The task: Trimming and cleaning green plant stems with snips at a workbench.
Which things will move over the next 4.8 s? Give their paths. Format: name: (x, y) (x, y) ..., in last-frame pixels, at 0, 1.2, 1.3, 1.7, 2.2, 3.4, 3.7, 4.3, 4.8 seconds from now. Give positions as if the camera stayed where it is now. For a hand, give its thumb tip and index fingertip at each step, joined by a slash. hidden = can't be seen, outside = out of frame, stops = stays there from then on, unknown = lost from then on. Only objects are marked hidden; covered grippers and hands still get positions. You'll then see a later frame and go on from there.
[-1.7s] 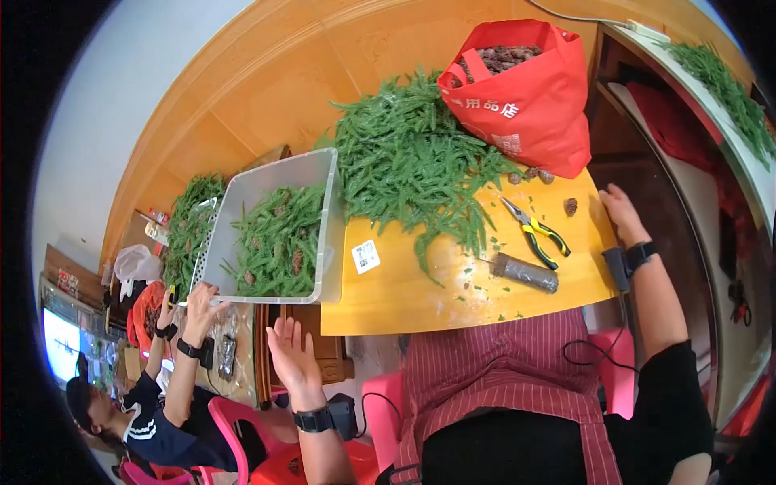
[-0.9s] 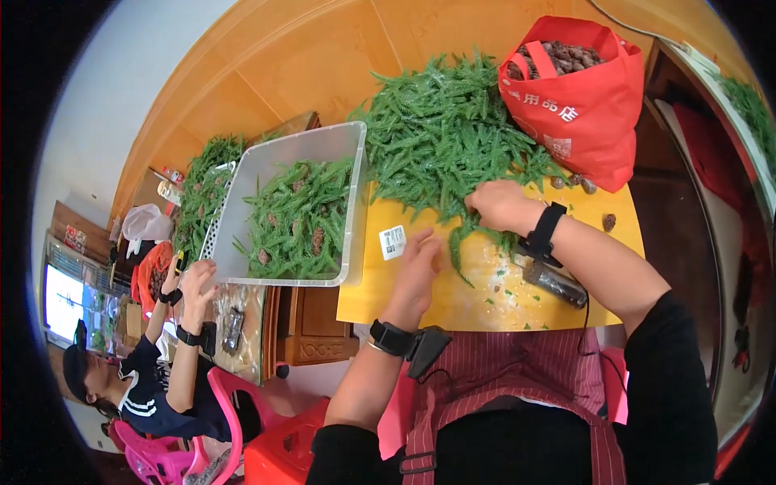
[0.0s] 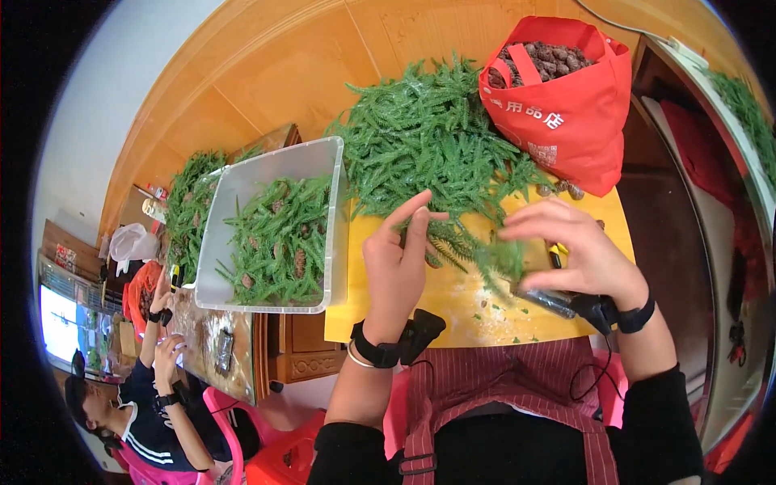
green artificial pine sprig: (483, 253) (526, 253) (526, 252) (520, 259) (523, 267) (536, 211) (540, 198) (522, 232) (514, 231)
left hand: (423, 213)/(429, 197) (469, 252)/(473, 235) (473, 251)/(475, 233) (460, 245)/(469, 235) (447, 231)/(459, 232) (502, 239)/(490, 202) (541, 254)/(530, 217) (459, 200)/(480, 190) (482, 222)/(479, 185)
right hand: (527, 279)/(516, 235) (591, 227)/(571, 220) (591, 226)/(572, 219) (579, 237)/(568, 226) (589, 244)/(571, 239) (564, 224)/(571, 210) (546, 248)/(561, 222) (617, 218)/(603, 199) (592, 239)/(573, 222)

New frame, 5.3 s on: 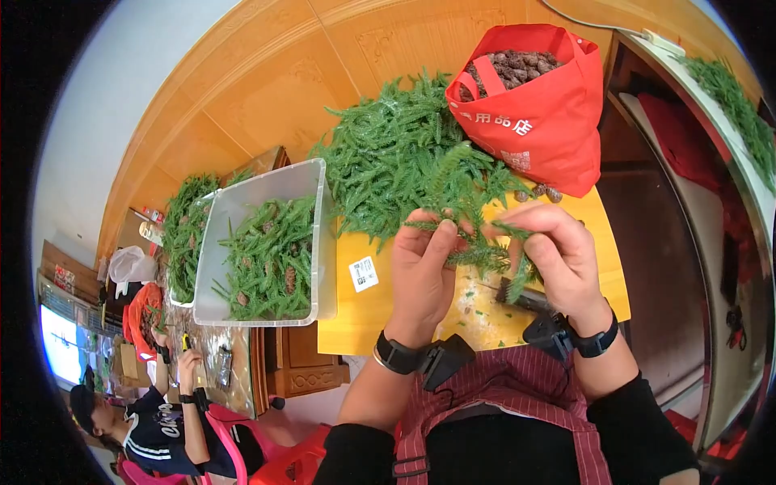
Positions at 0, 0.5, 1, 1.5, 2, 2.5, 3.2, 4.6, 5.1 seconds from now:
green artificial pine sprig: (473, 230) (476, 215) (489, 225) (501, 253) (514, 253) (509, 255) (506, 282) (470, 285) (479, 263)
left hand: (447, 226)/(437, 210) (462, 223)/(452, 210) (465, 233)/(454, 210) (485, 254)/(481, 232) (487, 249)/(485, 231) (485, 242)/(483, 234) (496, 262)/(492, 250) (474, 266)/(472, 256) (465, 255)/(460, 245)
right hand: (528, 244)/(506, 221) (513, 223)/(495, 219) (510, 242)/(495, 226) (508, 253)/(497, 227) (509, 245)/(498, 225) (508, 249)/(494, 227) (516, 260)/(511, 265) (497, 269)/(508, 264) (500, 257)/(506, 245)

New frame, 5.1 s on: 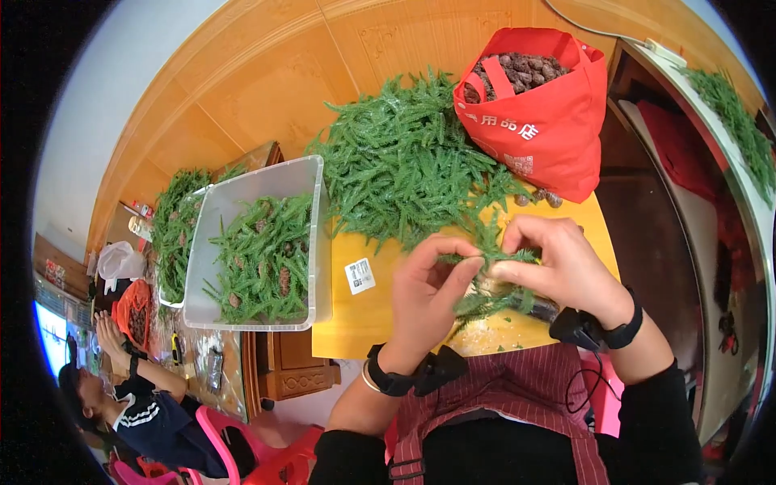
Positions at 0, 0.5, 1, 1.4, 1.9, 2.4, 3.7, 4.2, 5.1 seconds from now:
green artificial pine sprig: (491, 269) (507, 260) (512, 280) (518, 292) (512, 296) (508, 273) (528, 273) (533, 269) (533, 278)
left hand: (478, 261)/(472, 250) (501, 279)/(494, 266) (494, 259)/(494, 252) unknown
right hand: (512, 263)/(518, 251) (519, 280)/(521, 263) (529, 268)/(515, 257) (535, 279)/(520, 282) (525, 291)/(536, 275) (524, 266)/(537, 248) (535, 290)/(527, 277) (540, 285)/(534, 275) (560, 265)/(557, 246)

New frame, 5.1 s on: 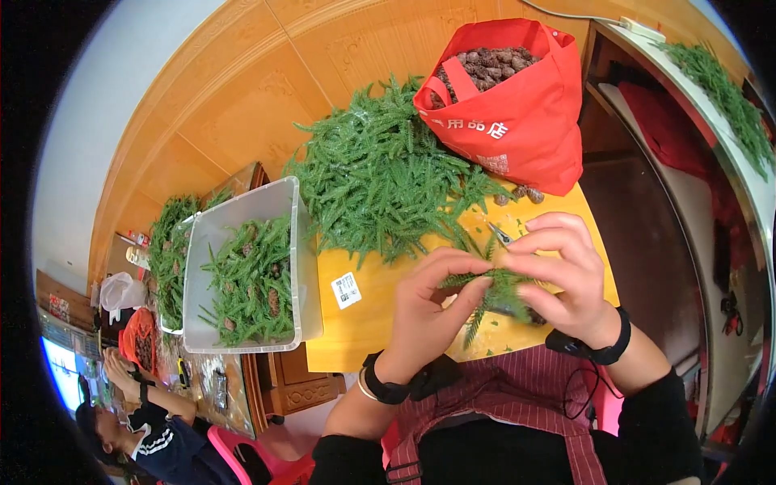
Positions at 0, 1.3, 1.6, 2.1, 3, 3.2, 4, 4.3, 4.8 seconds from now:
green artificial pine sprig: (497, 289) (477, 254) (478, 257) (485, 257) (501, 261) (500, 260) (500, 247) stops
yellow and black needle-nose pliers: (506, 240) (560, 313) (561, 323) (550, 317) (547, 309) (543, 306) (532, 292) stops
left hand: (482, 286)/(484, 263) (466, 301)/(496, 298) (467, 301)/(497, 301) (477, 300)/(503, 298) (480, 277)/(479, 264) (481, 269)/(477, 256) (470, 254)/(468, 242) (476, 258)/(474, 244) (472, 258)/(469, 248)
right hand: (525, 274)/(517, 255) (581, 349)/(556, 337) (581, 358)/(555, 341) (572, 353)/(549, 344) (557, 345)/(563, 341) (553, 340)/(564, 338) (540, 332)/(530, 319) (536, 330)/(530, 316) (535, 320)/(537, 311)

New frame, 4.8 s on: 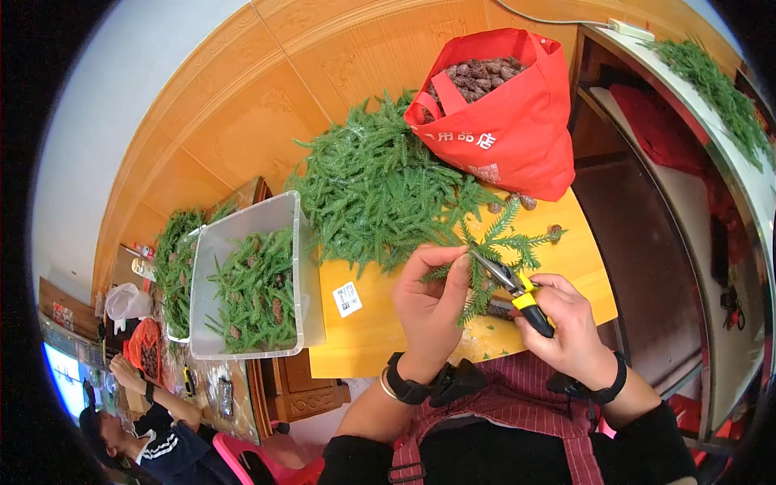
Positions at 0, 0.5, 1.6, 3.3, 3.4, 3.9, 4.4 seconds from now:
green artificial pine sprig: (487, 255) (488, 255) (490, 261) (497, 270) (498, 270) (497, 279) (495, 282)
yellow and black needle-nose pliers: (520, 292) (523, 291) (523, 301) (531, 286) (531, 283) (532, 280) (540, 274)
right hand: (526, 320)/(527, 312) (529, 314)/(540, 310) (531, 333)/(525, 321) (543, 315)/(538, 302) (542, 314)/(542, 301) (540, 308)/(559, 297) (556, 297)/(566, 290)

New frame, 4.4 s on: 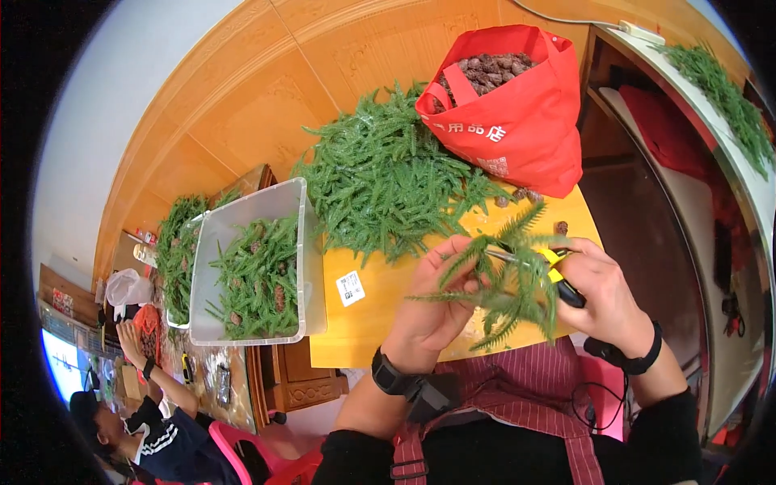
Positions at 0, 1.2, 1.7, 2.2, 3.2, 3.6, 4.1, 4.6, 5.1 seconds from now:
green artificial pine sprig: (503, 273) (508, 256) (507, 254) (500, 257) (502, 252) (500, 253) (502, 258) (505, 260) (508, 262)
yellow and black needle-nose pliers: (547, 267) (535, 281) (535, 281) (532, 277) (537, 279) (535, 274) (539, 281) stops
right hand: (563, 291)/(572, 284) (543, 319)/(546, 313) (546, 318)/(543, 314) (545, 305)/(543, 298) (545, 315)/(539, 307) (551, 305)/(547, 293) (555, 312)/(550, 301) (553, 313)/(550, 302) (560, 306)/(554, 296)

